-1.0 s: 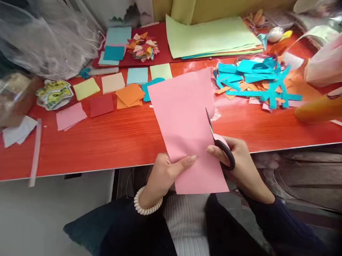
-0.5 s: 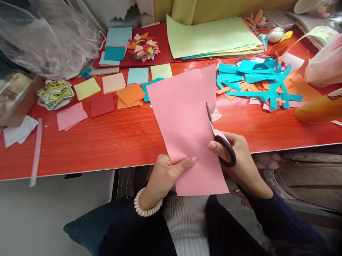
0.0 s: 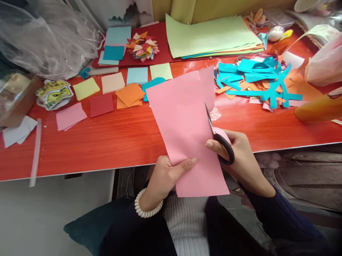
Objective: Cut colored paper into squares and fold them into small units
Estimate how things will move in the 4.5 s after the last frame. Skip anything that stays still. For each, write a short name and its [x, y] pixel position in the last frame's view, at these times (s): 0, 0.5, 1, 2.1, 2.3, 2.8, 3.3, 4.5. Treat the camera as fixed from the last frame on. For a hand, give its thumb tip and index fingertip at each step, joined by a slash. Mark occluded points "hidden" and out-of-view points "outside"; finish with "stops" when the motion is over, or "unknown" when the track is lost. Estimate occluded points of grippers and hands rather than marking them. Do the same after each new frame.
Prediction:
black-handled scissors: [215, 135] [215, 132] [212, 128] [204, 127] [202, 126] [199, 120] [221, 104] [229, 100]
narrow pink paper rectangle: [187, 134] [188, 137] [188, 139] [184, 147] [184, 149] [184, 150] [151, 147] [158, 154]
left hand: [197, 161]/[199, 158] [197, 162]/[200, 159] [196, 163]/[199, 160] [194, 166]/[195, 164] [194, 168]/[195, 168] [190, 165]/[191, 164] [159, 163]/[160, 164] [162, 162]/[162, 156]
right hand: [201, 145]/[219, 152] [200, 139]/[212, 148] [197, 137]/[214, 144] [191, 132]/[211, 142] [190, 131]/[208, 141] [191, 124]/[198, 134] [217, 111]/[219, 101] unknown

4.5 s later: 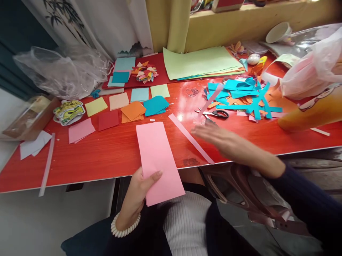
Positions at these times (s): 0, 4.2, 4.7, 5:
narrow pink paper rectangle: [159, 162] [198, 138] [149, 148] [147, 156]

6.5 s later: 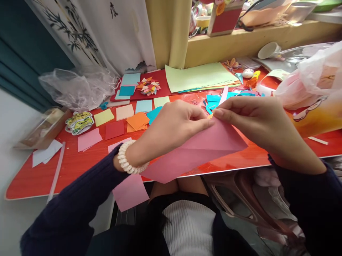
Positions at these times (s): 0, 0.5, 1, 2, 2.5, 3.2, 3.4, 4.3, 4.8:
large creased pink sheet: [195, 151] [202, 163] [184, 165] [193, 164] [180, 156] [198, 159] [190, 159] [198, 154] [198, 150]
left hand: [212, 120]/[199, 136] [163, 172]/[158, 184] [197, 131]/[194, 136] [157, 167]/[158, 170] [200, 127]/[194, 136] [133, 160]/[133, 162] [179, 136]/[180, 131] [157, 169]/[149, 184] [189, 179]/[183, 161]
right hand: [215, 111]/[216, 120] [221, 120]/[228, 129] [196, 128]/[208, 136] [201, 128]/[214, 135] [198, 121]/[212, 130] [211, 126]/[224, 136] [208, 124]/[221, 133] [220, 119]/[231, 128] [213, 125]/[207, 127]

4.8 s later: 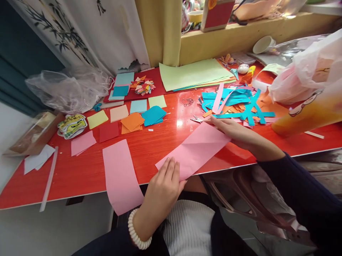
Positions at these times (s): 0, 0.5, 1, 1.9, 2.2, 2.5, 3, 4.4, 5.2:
large creased pink sheet: [193, 150] [192, 163] [182, 145] [181, 145] [181, 143] [178, 128] [176, 124] [190, 140] [192, 165]
left hand: [185, 179]/[179, 162] [189, 194]/[184, 180] [173, 113]/[174, 114] [171, 113]/[175, 110] [171, 113]/[172, 106] [174, 118]/[171, 122] [172, 115]/[172, 111] [168, 121]/[169, 113] [166, 120]/[169, 119]
right hand: [208, 124]/[203, 126] [207, 132]/[204, 120] [188, 112]/[183, 104] [186, 116]/[182, 119] [188, 114]/[185, 116] [191, 107]/[187, 112] [188, 113]/[184, 114] [204, 117]/[204, 120] [174, 115]/[180, 117]

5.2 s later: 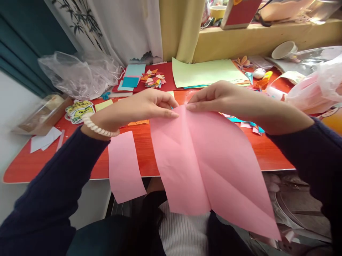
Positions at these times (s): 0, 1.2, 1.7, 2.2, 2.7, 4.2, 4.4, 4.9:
large creased pink sheet: [200, 164] [188, 165] [185, 170] [185, 162] [184, 162] [183, 162] [184, 163] [184, 151]
left hand: [179, 116]/[181, 115] [186, 123]/[186, 115] [174, 152]/[179, 137] [172, 144]/[177, 130] [175, 145]/[178, 129] [175, 145]/[178, 129] [174, 143]/[178, 128] [180, 144]/[180, 127]
right hand: [189, 111]/[194, 114] [187, 118]/[190, 126] [188, 146]/[181, 131] [183, 141]/[180, 126] [183, 140]/[180, 126] [183, 140]/[181, 126] [183, 138]/[181, 124] [184, 135]/[182, 123]

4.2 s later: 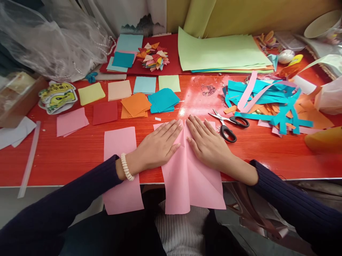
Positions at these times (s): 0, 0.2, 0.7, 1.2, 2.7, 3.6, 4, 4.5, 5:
large creased pink sheet: [188, 167] [189, 167] [190, 153] stops
left hand: [180, 146]/[184, 127] [179, 143]/[184, 124] [186, 145]/[187, 124] [187, 145]/[187, 123] [185, 144]/[186, 124] [187, 152]/[187, 130] stops

